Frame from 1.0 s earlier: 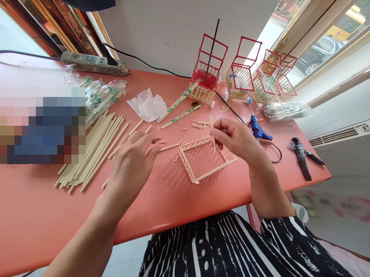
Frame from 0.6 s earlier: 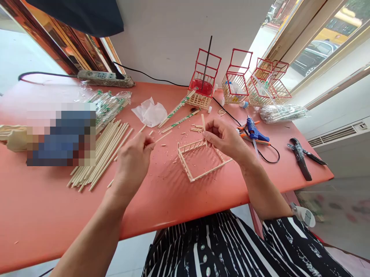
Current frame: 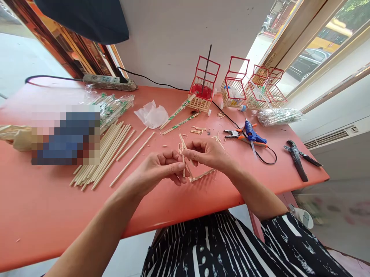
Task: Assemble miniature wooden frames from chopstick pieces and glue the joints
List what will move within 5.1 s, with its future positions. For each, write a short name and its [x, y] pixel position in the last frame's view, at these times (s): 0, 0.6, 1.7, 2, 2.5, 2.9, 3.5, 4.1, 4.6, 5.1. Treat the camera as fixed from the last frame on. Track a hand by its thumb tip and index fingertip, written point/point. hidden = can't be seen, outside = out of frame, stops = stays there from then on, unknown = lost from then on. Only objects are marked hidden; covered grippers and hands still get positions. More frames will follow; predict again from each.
short chopstick piece: [186, 152] [185, 149] [175, 147] [175, 147] [177, 147] [176, 146] [177, 146] [193, 143] [215, 124] [205, 129]
short chopstick piece: [184, 162] [187, 153] [187, 154] [187, 154] [189, 156] [189, 156] [189, 155] [197, 154] [169, 156] [162, 167]
left hand: [188, 164]/[181, 166] [187, 166]/[184, 143] [194, 169]/[186, 138] [193, 169]/[186, 140] [196, 168]/[186, 140] [196, 168]/[186, 141] [195, 169]/[186, 141] [180, 147]/[178, 139] [172, 142]/[164, 146] [177, 155]/[168, 153]
right hand: [176, 155]/[189, 159] [177, 155]/[192, 159] [174, 151]/[189, 156] [174, 150]/[189, 155] [177, 149]/[189, 155] [177, 149]/[189, 155] [178, 149]/[190, 155] [185, 146]/[196, 151] [202, 125]/[201, 132] [207, 121]/[205, 124]

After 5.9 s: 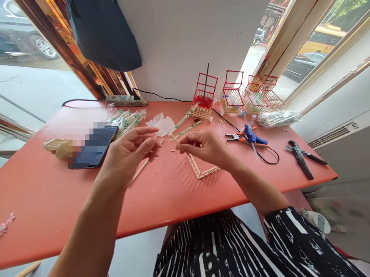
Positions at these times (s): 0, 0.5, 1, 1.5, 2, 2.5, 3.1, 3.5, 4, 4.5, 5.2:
short chopstick piece: [180, 145] [206, 136] [206, 136] [203, 140] [206, 143] [195, 151] [205, 143] [211, 143] [210, 140] [210, 142] [212, 143]
longer chopstick piece: [144, 149] [144, 149] [144, 149] [145, 150] [151, 154] [195, 153] [213, 136] [225, 130] [224, 127] stops
left hand: [158, 138]/[157, 132] [142, 158]/[141, 163] [138, 145]/[136, 149] [138, 152]/[139, 152] [153, 157]/[151, 151] [196, 155]/[186, 159] [210, 147]/[204, 147] [209, 155]/[205, 155] [206, 151]/[204, 158] [208, 153]/[205, 158] [207, 154]/[208, 160]
right hand: [173, 147]/[177, 152] [202, 134]/[202, 139] [202, 135]/[203, 140] [201, 137]/[199, 142] [197, 145]/[194, 146] [194, 155]/[187, 155] [206, 136]/[201, 141] [224, 120]/[218, 128] [215, 126]/[212, 136] [213, 128]/[210, 140] [214, 129]/[211, 140]

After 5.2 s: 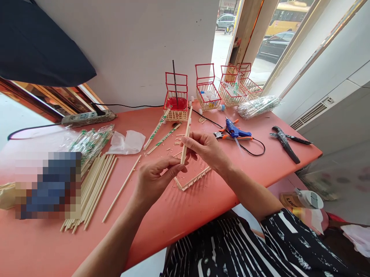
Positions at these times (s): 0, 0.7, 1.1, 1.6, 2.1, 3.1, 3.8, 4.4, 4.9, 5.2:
short chopstick piece: [184, 152] [181, 154] [179, 153] [179, 154] [175, 158] [148, 148] [164, 168] [170, 170] stops
longer chopstick piece: [187, 135] [184, 136] [180, 138] [181, 140] [174, 144] [144, 135] [167, 151] [174, 155] [176, 157] [177, 157]
black cutting shears: [287, 142] [287, 142] [287, 142] [287, 142] [287, 142] [288, 143] [240, 137] [199, 151] stops
left hand: [183, 165]/[185, 171] [177, 154]/[175, 148] [184, 157]/[176, 149] [184, 158]/[181, 159] [178, 158]/[180, 159] [152, 145]/[155, 147] [166, 167]/[171, 171] [172, 170]/[176, 178] [176, 170]/[176, 180] [178, 170]/[177, 179]
right hand: [179, 138]/[183, 147] [172, 141]/[182, 153] [168, 147]/[180, 157] [172, 142]/[180, 154] [174, 143]/[175, 144] [290, 147]/[294, 143] [251, 144]/[244, 150] [207, 162]/[215, 167] [203, 162]/[221, 169] [202, 163]/[218, 168]

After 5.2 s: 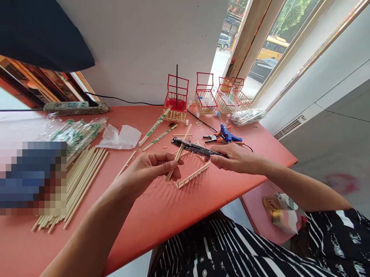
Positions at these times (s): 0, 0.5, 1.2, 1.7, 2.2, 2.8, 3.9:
short chopstick piece: [175, 164] [175, 165] [170, 164] [168, 165] [166, 164] [166, 163] [164, 161]
longer chopstick piece: [179, 152] [179, 153] [174, 150] [173, 148] [172, 148] stops
black cutting shears: [198, 150] [197, 150] [192, 147] [193, 146] [191, 145] stops
left hand: [181, 163]/[177, 174] [186, 164]/[180, 170] [181, 162]/[176, 168] [176, 163]/[174, 169] [172, 161]/[172, 169] [171, 160]/[173, 168] [170, 159]/[170, 166]
right hand: [204, 157]/[215, 166] [203, 159]/[219, 163] [198, 156]/[216, 159] [202, 161]/[215, 154] [201, 161]/[214, 154] [200, 159]/[217, 155] [196, 156]/[215, 155]

